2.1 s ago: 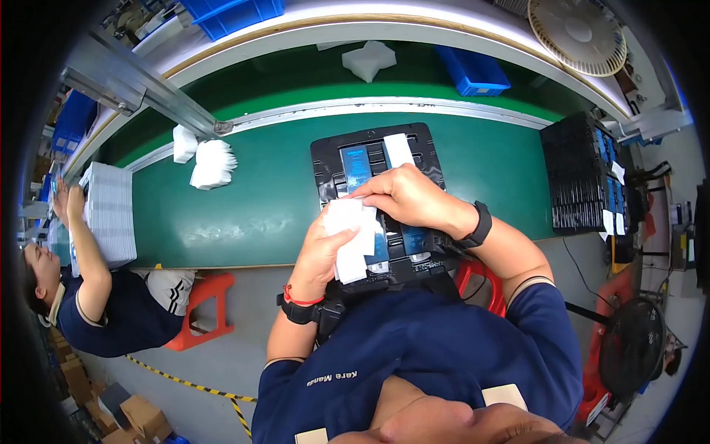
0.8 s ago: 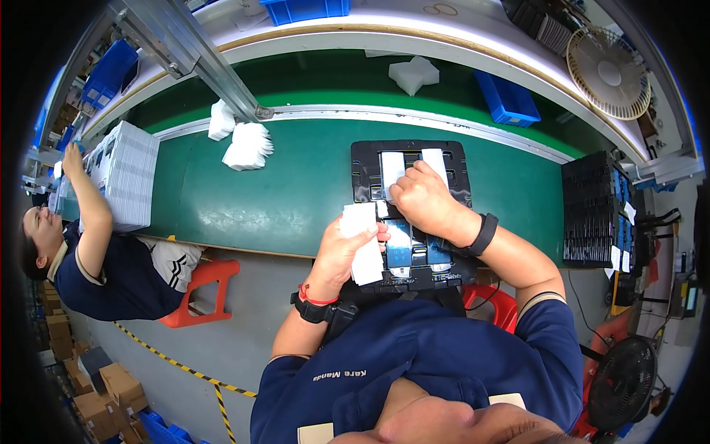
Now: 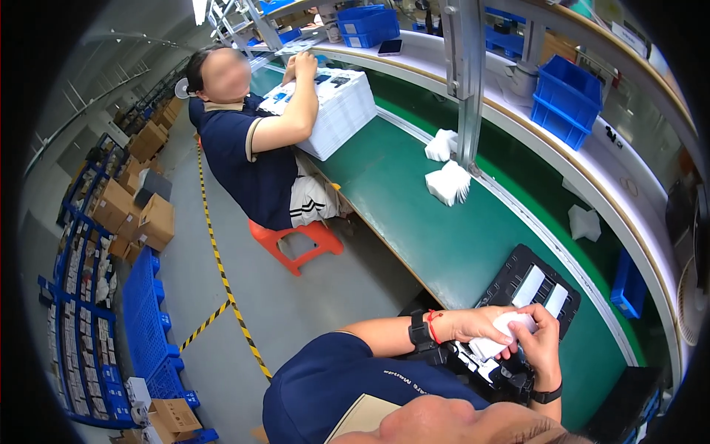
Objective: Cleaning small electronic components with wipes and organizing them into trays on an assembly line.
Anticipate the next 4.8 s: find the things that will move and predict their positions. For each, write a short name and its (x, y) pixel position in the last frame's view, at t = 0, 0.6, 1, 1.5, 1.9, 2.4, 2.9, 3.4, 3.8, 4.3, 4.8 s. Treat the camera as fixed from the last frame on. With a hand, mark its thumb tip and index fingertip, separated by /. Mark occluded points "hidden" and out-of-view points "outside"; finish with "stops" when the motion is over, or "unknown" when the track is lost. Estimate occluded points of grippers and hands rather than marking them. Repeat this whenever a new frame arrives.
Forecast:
stack of white wipes: (499, 334) (505, 324) (496, 312) (485, 308) (485, 303) (456, 308) (486, 340) (493, 330) (491, 327) (492, 320) (491, 318)
white wipe sheet: (519, 322) (521, 325) (524, 330) (518, 356) (520, 348) (529, 339) (524, 305) stops
white wipe sheet: hidden hidden hidden hidden hidden hidden (500, 344) (510, 333) (510, 325) (509, 328) (507, 331)
left hand: (511, 343)/(530, 324) (511, 338)/(518, 329) (508, 317)/(510, 314) (498, 312)/(500, 308) (494, 317)/(496, 311) (467, 313)/(471, 309) (494, 354)/(503, 348) (501, 342)/(508, 337) (504, 327)/(510, 329) (507, 330)/(513, 322) (503, 330)/(509, 320)
right hand: (512, 326)/(519, 316) (529, 326)/(533, 326) (548, 339)/(552, 336) (509, 380)/(514, 377) (512, 371)/(515, 365) (517, 361)/(522, 359) (498, 349)/(508, 349) (512, 341)/(518, 341) (515, 336)/(523, 332) (520, 337)/(524, 334) (521, 338)/(525, 335)

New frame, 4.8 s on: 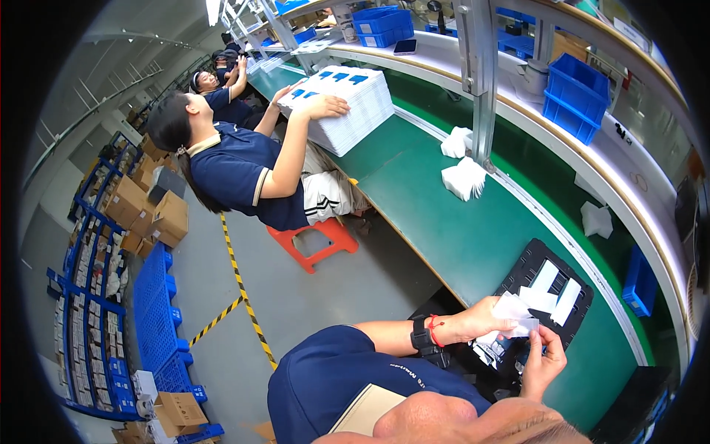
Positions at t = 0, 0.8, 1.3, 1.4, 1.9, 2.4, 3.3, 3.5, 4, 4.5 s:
stack of white wipes: (506, 313) (475, 284) (480, 294) (483, 310) (493, 345) (494, 352) (497, 350) (501, 348) (498, 346) (494, 349)
white wipe sheet: (538, 300) (538, 300) (538, 300) (538, 300) (538, 300) (531, 297) (544, 295) (552, 328) (535, 349) (528, 359)
left hand: (517, 325)/(524, 316) (487, 293)/(484, 290) (486, 300)/(488, 294) (484, 310)/(490, 307) (480, 334)/(504, 335) (479, 337)/(503, 335) (480, 337)/(506, 333) (482, 338)/(510, 332) (485, 337)/(505, 332) (484, 345)/(499, 342)
right hand: (535, 334)/(539, 331) (516, 351)/(521, 345) (501, 357)/(505, 351) (500, 358)/(504, 350) (504, 365)/(507, 356) (530, 318)/(532, 313) (543, 314)/(546, 311) (549, 347)/(552, 339) (533, 367)/(532, 362) (530, 376)/(528, 371)

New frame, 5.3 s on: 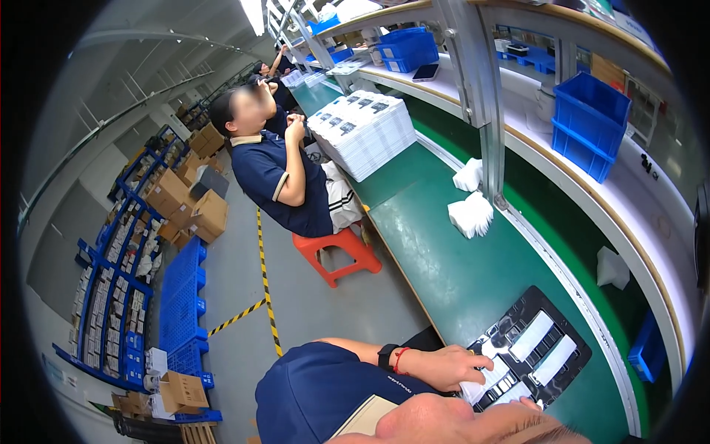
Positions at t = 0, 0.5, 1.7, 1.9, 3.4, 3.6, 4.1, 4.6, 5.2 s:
stack of white wipes: (473, 388) (474, 387) (506, 370) (507, 370) (479, 381) (473, 385) (480, 381) stops
white wipe sheet: (513, 395) (514, 394) (532, 385) (537, 381) (522, 386) (521, 390) (520, 389) (523, 387) (517, 395)
white wipe sheet: (495, 372) (496, 370) (516, 359) (518, 358) (500, 367) stops
left hand: (462, 386)/(478, 382) (464, 384)/(478, 381) (494, 371)/(507, 367) (494, 370)/(508, 366) (465, 380)/(484, 380) stops
right hand: (511, 421)/(510, 414) (512, 421)/(512, 413) (541, 398)/(537, 396) (541, 394)/(540, 392) (516, 416)/(515, 410) stops

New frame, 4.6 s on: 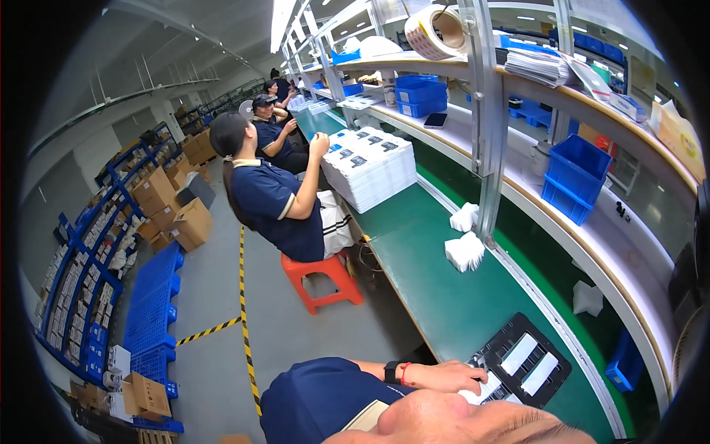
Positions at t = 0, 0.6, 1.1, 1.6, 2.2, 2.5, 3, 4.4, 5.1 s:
stack of white wipes: (470, 395) (469, 395) (464, 395) (461, 401) (463, 394) (455, 354) (446, 349) (536, 424) (531, 409)
black plastic component tray: (511, 374) (511, 374) (511, 374) (511, 374) (511, 374) (511, 374) (511, 374) outside outside
white wipe sheet: (518, 353) (518, 353) (518, 353) (518, 353) (518, 353) (518, 353) (518, 353) (581, 423) (585, 427)
white wipe sheet: (511, 400) (506, 407) (505, 410) (502, 414) (503, 409) (508, 412) (508, 412) outside outside
white wipe sheet: (489, 384) (488, 384) (485, 383) (483, 386) (482, 391) (482, 391) (482, 391) outside outside
left hand: (457, 397)/(475, 394) (453, 399)/(473, 396) (451, 392)/(473, 391) (450, 395)/(471, 395) (456, 389)/(477, 384) (451, 359)/(462, 351) (449, 358)/(457, 347) (525, 438)/(533, 427) (525, 426)/(531, 420)
right hand: (508, 427)/(507, 421) (504, 429)/(504, 424) (501, 426)/(504, 423) (497, 430)/(498, 427) (500, 429)/(499, 422) (519, 433)/(524, 423) (523, 438)/(530, 436) outside outside

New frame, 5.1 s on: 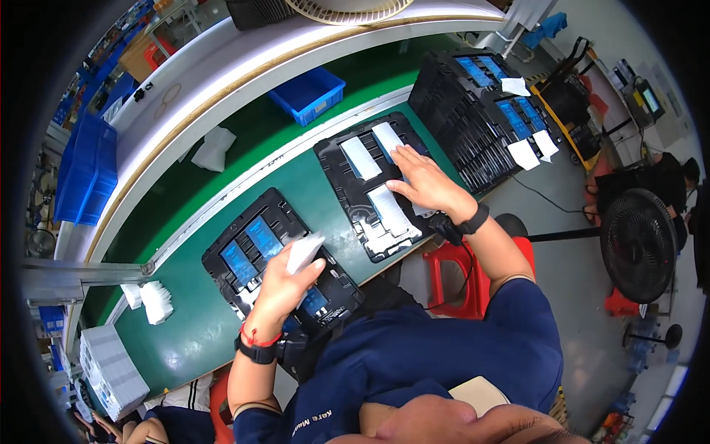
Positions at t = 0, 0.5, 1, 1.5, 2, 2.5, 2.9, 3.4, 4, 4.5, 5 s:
stack of white wipes: (304, 253) (251, 308) (252, 312) (250, 315) (252, 314) (255, 312) (265, 313) (258, 301) (245, 312) (233, 312) (215, 339)
white wipe sheet: (419, 201) (415, 199) (415, 199) (414, 191) (413, 185) (403, 195) (403, 195) (403, 195) (403, 195) (403, 195) hidden
left hand: (324, 263)/(321, 247) (263, 307)/(264, 295) (262, 308)/(265, 298) (260, 311)/(263, 302) (262, 311)/(264, 301) (254, 304)/(260, 293) (272, 305)/(275, 291) (271, 300)/(264, 284) (249, 304)/(244, 297) (238, 305)/(231, 294) (226, 326)/(222, 320)
right hand: (392, 185)/(398, 153) (386, 179)/(393, 151) (390, 165)/(394, 142) (413, 185)/(420, 161) (416, 197)/(414, 172) (369, 239)/(366, 218) (268, 299)/(271, 290) (281, 285)/(277, 272) (442, 261)/(446, 260) (424, 287)/(429, 283) (423, 297)/(425, 297)

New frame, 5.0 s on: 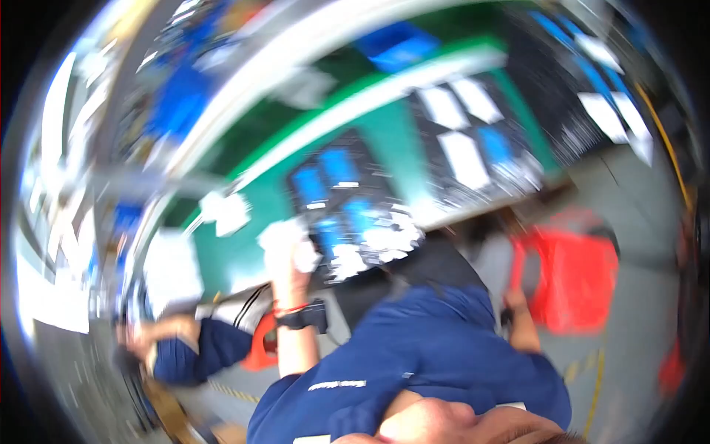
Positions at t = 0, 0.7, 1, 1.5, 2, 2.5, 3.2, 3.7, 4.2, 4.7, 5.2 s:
stack of white wipes: (288, 244) (307, 321) (309, 314) (319, 300) (320, 293) (323, 292) (312, 280) (317, 223) (331, 188) (319, 156) (434, 254)
left hand: (303, 237)/(302, 231) (304, 319)/(302, 309) (309, 310)/(307, 301) (320, 301)/(316, 284) (324, 291)/(322, 278) (328, 287)/(327, 278) (317, 276)/(317, 268) (316, 222)/(324, 213) (329, 193)/(335, 187) (330, 167)/(326, 161) (437, 271)/(436, 252)
right hand: (504, 293)/(506, 294) (388, 216)/(398, 211) (409, 215)/(421, 210) (443, 223)/(460, 220) (461, 231)/(488, 234) (465, 234)/(492, 236) (469, 240)/(492, 218) (522, 321)/(530, 324) (497, 339)/(499, 344) (477, 349)/(477, 352) (438, 378)/(433, 381)

